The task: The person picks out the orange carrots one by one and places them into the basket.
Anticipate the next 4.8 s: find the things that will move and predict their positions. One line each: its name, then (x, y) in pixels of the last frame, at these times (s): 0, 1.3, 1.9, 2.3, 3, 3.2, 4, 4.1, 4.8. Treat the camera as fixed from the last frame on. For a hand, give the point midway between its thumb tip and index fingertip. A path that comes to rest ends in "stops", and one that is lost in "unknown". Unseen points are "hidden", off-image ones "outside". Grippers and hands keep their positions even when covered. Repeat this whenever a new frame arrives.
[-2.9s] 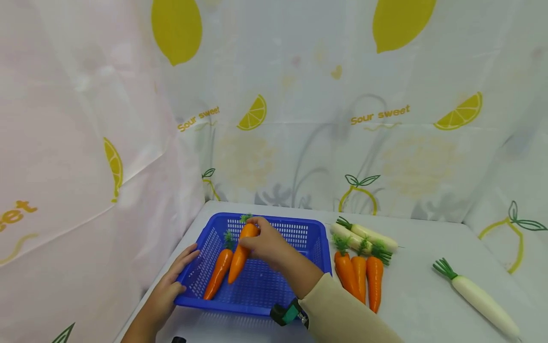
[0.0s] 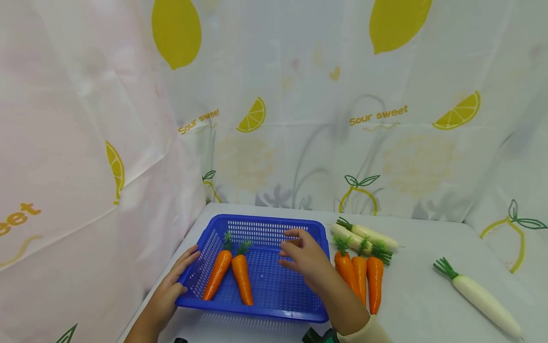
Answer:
right hand: (278, 239) (317, 249) (331, 256) (339, 262) (367, 265) (369, 267) (368, 267) stops

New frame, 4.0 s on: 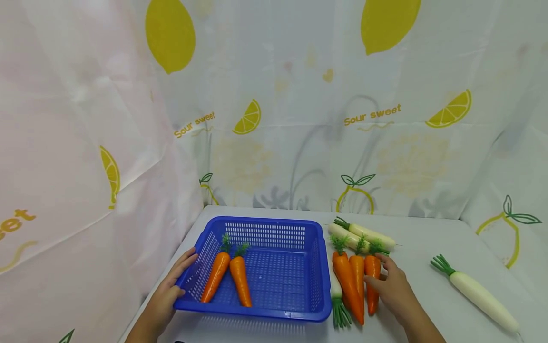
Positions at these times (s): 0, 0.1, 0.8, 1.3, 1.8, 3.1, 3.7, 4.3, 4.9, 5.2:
orange toy carrot: (372, 281) (373, 281) (372, 281) (373, 281) (376, 282) (374, 278) (372, 275) (366, 274) (359, 273) (353, 273)
right hand: (366, 266) (364, 266) (362, 268) (364, 269) (368, 273) (370, 265) (367, 263) (361, 261) (355, 260) (348, 259)

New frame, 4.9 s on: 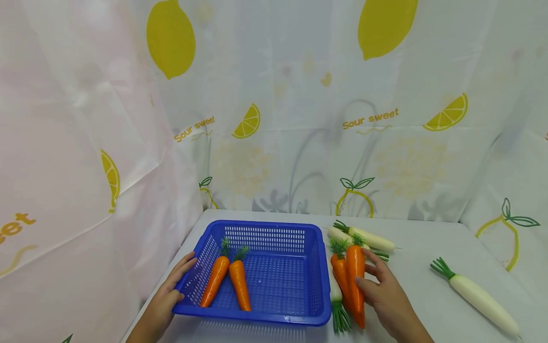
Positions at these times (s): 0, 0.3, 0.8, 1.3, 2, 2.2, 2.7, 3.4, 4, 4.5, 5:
orange toy carrot: (356, 275) (351, 275) (341, 275) (328, 274) (314, 272) (307, 272) (301, 271) (283, 267) (265, 259) (257, 255) (254, 256)
right hand: (354, 263) (347, 262) (338, 260) (324, 258) (310, 257) (304, 257) (297, 257) (280, 252) (263, 248) (255, 243) (250, 245)

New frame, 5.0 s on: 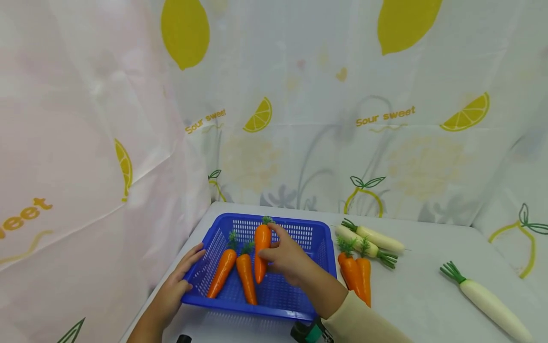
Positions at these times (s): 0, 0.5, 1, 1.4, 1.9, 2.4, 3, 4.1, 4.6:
orange toy carrot: (262, 251) (264, 253) (261, 275) stops
right hand: (258, 239) (259, 242) (259, 248) (260, 252) (270, 248) (283, 246) (296, 244) (332, 247) (339, 252)

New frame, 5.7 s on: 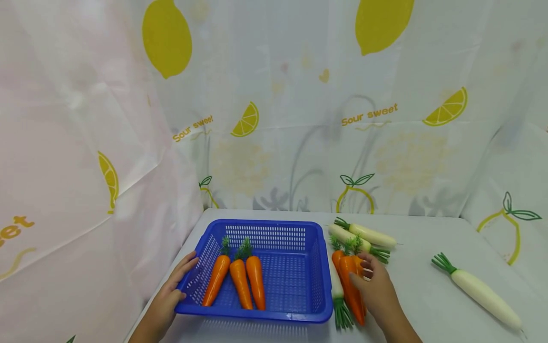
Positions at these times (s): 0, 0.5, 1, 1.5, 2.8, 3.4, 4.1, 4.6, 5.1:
orange toy carrot: (351, 286) (351, 283) (350, 283) (352, 283) (352, 283) (351, 280) (349, 277) (348, 274) (343, 274)
right hand: (349, 264) (344, 268) (343, 271) (344, 270) (349, 267) (352, 260) (350, 258) (349, 255) (345, 252)

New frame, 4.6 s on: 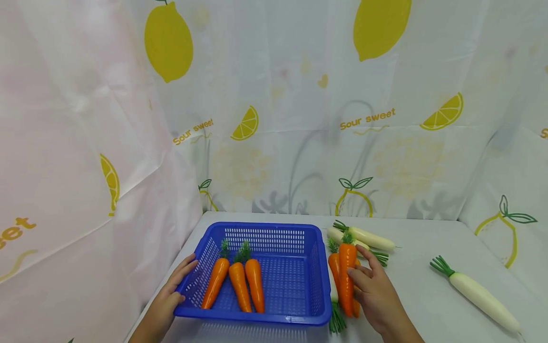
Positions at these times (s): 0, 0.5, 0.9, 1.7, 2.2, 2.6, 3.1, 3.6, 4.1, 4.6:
orange toy carrot: (347, 277) (342, 277) (337, 277) (317, 274) (309, 271) (301, 270) (287, 268) (279, 269) (277, 273) (267, 282)
right hand: (348, 257) (344, 255) (338, 255) (317, 252) (309, 250) (299, 249) (285, 247) (276, 249) stops

